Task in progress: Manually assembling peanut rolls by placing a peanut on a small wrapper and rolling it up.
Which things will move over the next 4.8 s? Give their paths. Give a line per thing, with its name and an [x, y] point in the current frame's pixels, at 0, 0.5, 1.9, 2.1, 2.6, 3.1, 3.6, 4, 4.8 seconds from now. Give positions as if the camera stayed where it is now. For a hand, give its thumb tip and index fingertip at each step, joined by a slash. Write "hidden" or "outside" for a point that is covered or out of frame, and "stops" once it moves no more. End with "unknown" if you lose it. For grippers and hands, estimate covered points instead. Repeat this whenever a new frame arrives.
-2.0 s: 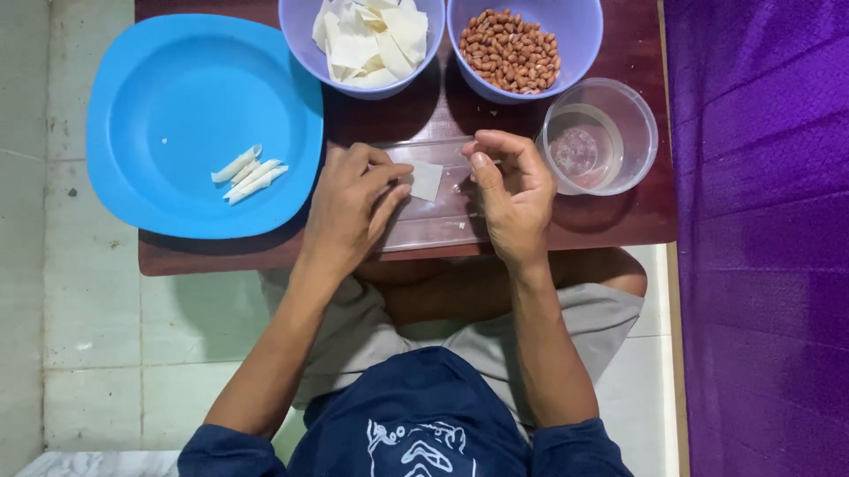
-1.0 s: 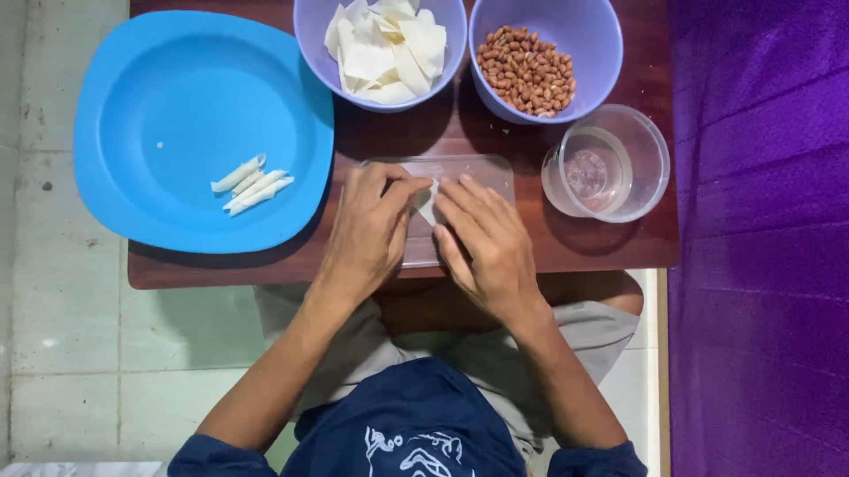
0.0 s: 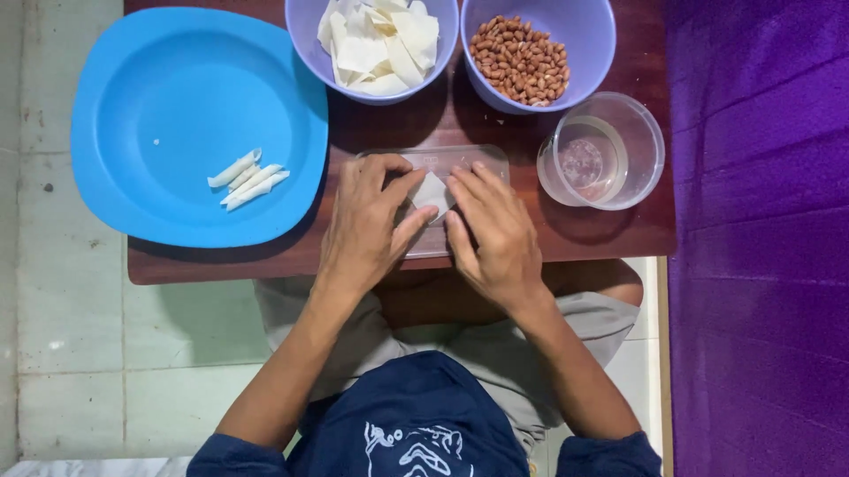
small square white wrapper: [431, 197] [437, 203] [450, 212] [450, 212] [450, 212] [427, 194] stops
peanut: hidden hidden hidden hidden [475, 207] [424, 220] [425, 220] hidden hidden
left hand: [435, 210]/[423, 178] [443, 189]/[443, 177] [487, 100]/[525, 46] [489, 103]/[528, 49] [438, 214]/[445, 189] [420, 224]/[420, 218] [417, 221]/[422, 217] [417, 218]/[420, 214] [419, 217]/[414, 217]
right hand: [447, 213]/[448, 179] [465, 218]/[458, 202] [531, 117]/[536, 107] [535, 113]/[544, 108] [489, 220]/[478, 197] [431, 221]/[423, 212] [433, 222]/[426, 213] [435, 214]/[435, 212] [430, 219]/[425, 215]

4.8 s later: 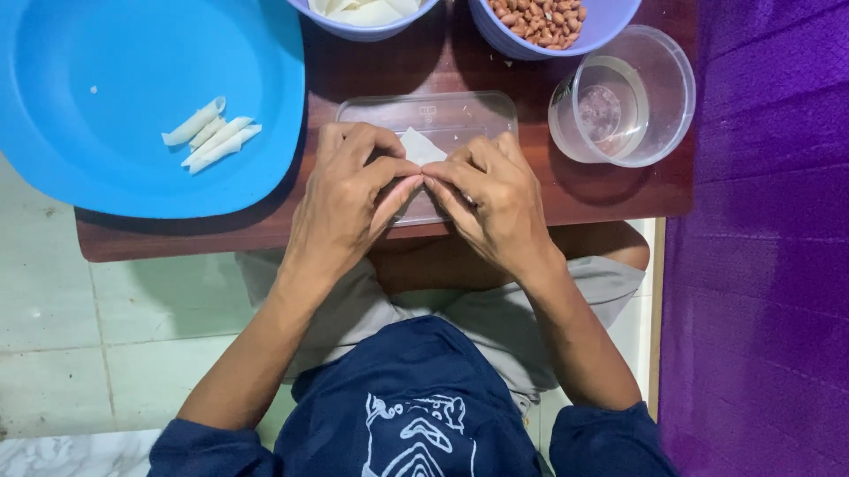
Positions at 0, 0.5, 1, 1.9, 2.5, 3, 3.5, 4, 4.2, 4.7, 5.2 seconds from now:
small square white wrapper: [421, 151] [420, 152] [416, 151] [411, 146] [410, 146] [407, 147] [405, 145] [405, 152] [405, 148] [397, 151] [435, 163]
left hand: [418, 178]/[412, 177] [415, 179]/[413, 174] [411, 174]/[410, 172] [409, 170]/[407, 171] [410, 168]/[410, 169] [409, 165]/[406, 156] [405, 167]/[405, 161] [402, 166]/[400, 157] [399, 166]/[400, 161] [370, 151]/[385, 134] [399, 175]/[414, 147]
right hand: [430, 179]/[425, 176] [435, 171]/[429, 175] [435, 164]/[430, 167] [424, 164]/[422, 164] [425, 162]/[423, 154] [422, 151]/[427, 156] [416, 155]/[418, 154] [416, 154]/[415, 152] [415, 159]/[414, 146] [409, 148]/[408, 143] [443, 160]/[430, 182]

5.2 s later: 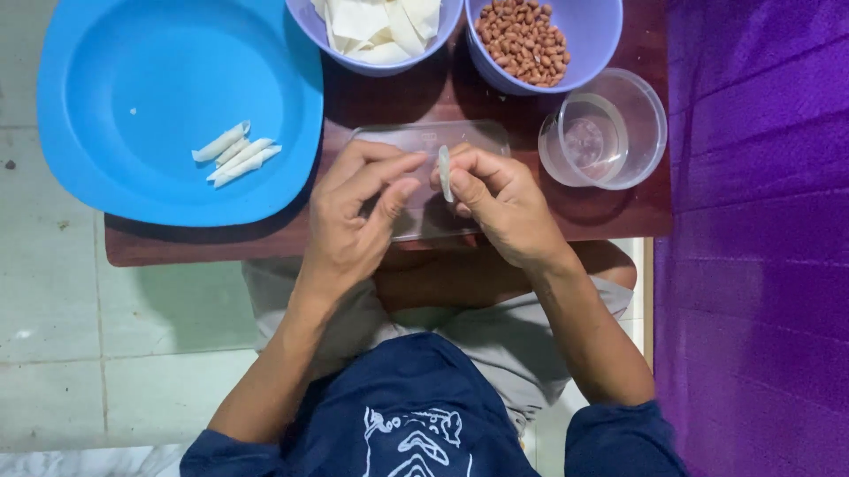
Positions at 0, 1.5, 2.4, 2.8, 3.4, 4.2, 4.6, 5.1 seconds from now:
small square white wrapper: [444, 174] [414, 201] [193, 138] [197, 130] [207, 130] [201, 128] [205, 140] [205, 140]
left hand: [415, 180]/[430, 156] [431, 217]/[427, 199] [120, 165]/[106, 153] [151, 145]/[139, 128] [164, 150]/[146, 137] [135, 133]/[132, 127] [102, 127]/[105, 105] [247, 133]/[246, 80]
right hand: [453, 169]/[440, 190] [432, 217]/[426, 204] [189, 146]/[172, 138] [175, 123]/[167, 123] [182, 123]/[172, 123] [172, 116]/[152, 113] [176, 115]/[145, 105] [351, 56]/[338, 38]

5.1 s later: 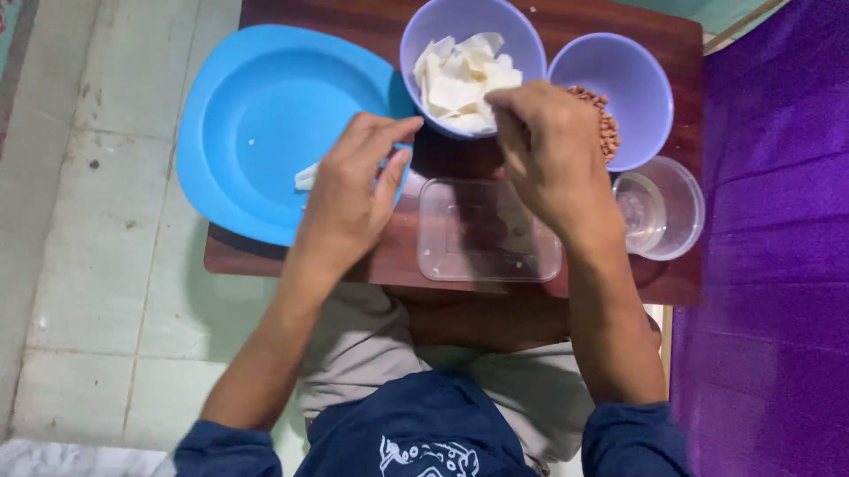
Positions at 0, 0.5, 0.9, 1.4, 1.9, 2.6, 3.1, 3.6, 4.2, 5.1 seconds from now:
small square white wrapper: [306, 172] [306, 172] [306, 172] [306, 172] [306, 172] [306, 172] [318, 153] [429, 175] [526, 209] [496, 196]
white wrapper with a curved edge: hidden [500, 98] [530, 188] [531, 217] [533, 222] [510, 217] [490, 212] hidden hidden [525, 202]
left hand: [404, 160]/[418, 122] [432, 154]/[441, 96] [532, 211]/[527, 174] [509, 179]/[520, 174] [526, 212]/[527, 207] [310, 151]/[306, 137] [314, 152]/[307, 149] [423, 179]/[421, 177] [526, 217]/[535, 197] [484, 186]/[501, 170]
right hand: [499, 115]/[492, 101] [490, 107]/[483, 96] [532, 202]/[527, 175] [541, 221]/[539, 211] [537, 219]/[545, 205] [449, 208]/[450, 183] [383, 208]/[376, 189] [453, 210]/[452, 170] [537, 210]/[530, 184] [522, 226]/[512, 215]

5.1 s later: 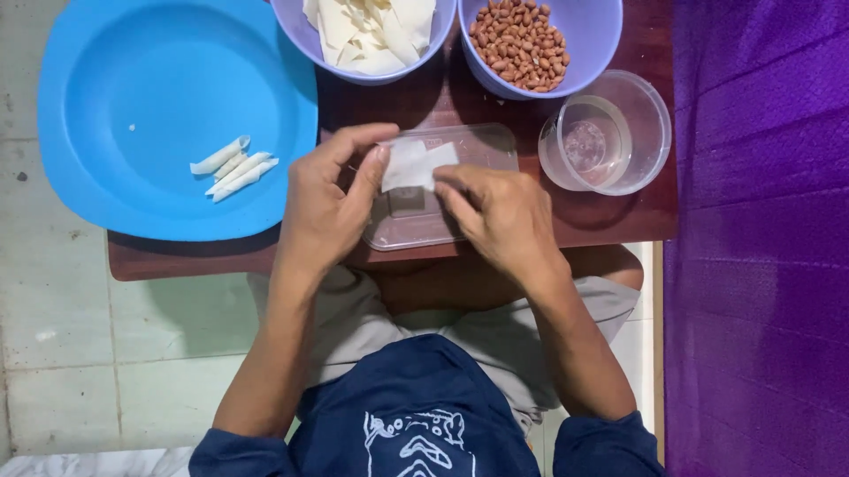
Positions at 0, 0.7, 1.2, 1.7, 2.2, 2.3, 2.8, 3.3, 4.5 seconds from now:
small square white wrapper: [403, 163] [436, 184] [432, 175] stops
white wrapper with a curved edge: [442, 163] [470, 139] stops
left hand: [380, 156]/[398, 132] [419, 196]/[425, 193] [378, 163]/[406, 142] [325, 157]/[363, 119] [398, 196]/[412, 172] [403, 196]/[416, 177] [417, 193]/[413, 196] [416, 193]/[418, 197] [425, 194]/[420, 200]
right hand: [446, 191]/[435, 179] [488, 193]/[455, 192] [418, 222]/[407, 213] [382, 195]/[387, 177] [464, 180]/[456, 175] [461, 193]/[452, 185] [427, 193]/[423, 192] [430, 194]/[424, 189] [431, 203]/[427, 193]

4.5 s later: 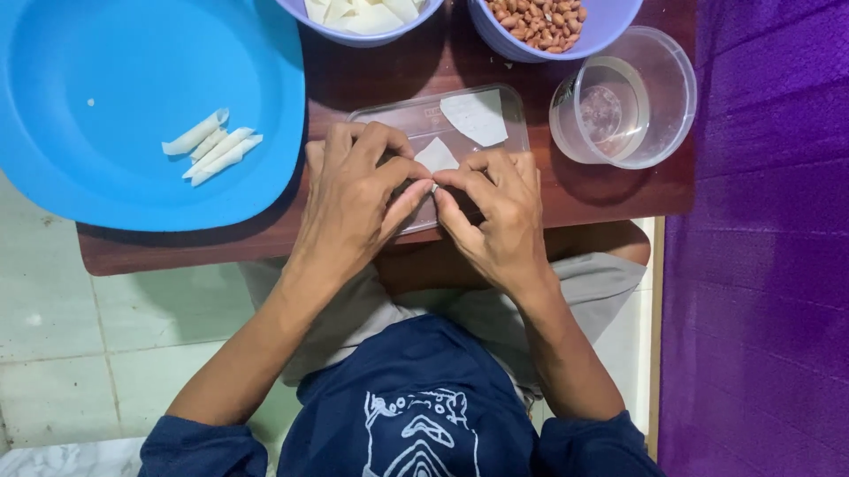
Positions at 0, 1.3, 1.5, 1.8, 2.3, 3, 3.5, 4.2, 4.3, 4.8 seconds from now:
left hand: [430, 180]/[424, 186] [429, 183]/[425, 183] [428, 184]/[431, 176] [426, 180]/[427, 179] [427, 176]/[426, 178] [432, 171]/[429, 172] [428, 169]/[428, 167] [427, 161]/[425, 162] [426, 160]/[421, 154] [404, 139]/[414, 127]
right hand: [436, 189]/[432, 178] [433, 184]/[437, 179] [435, 179]/[438, 176] [436, 176]/[437, 174] [438, 178]/[436, 174] [439, 169]/[438, 169] [439, 164]/[435, 162] [435, 161]/[434, 158] [434, 159]/[434, 157] [438, 148]/[431, 147]

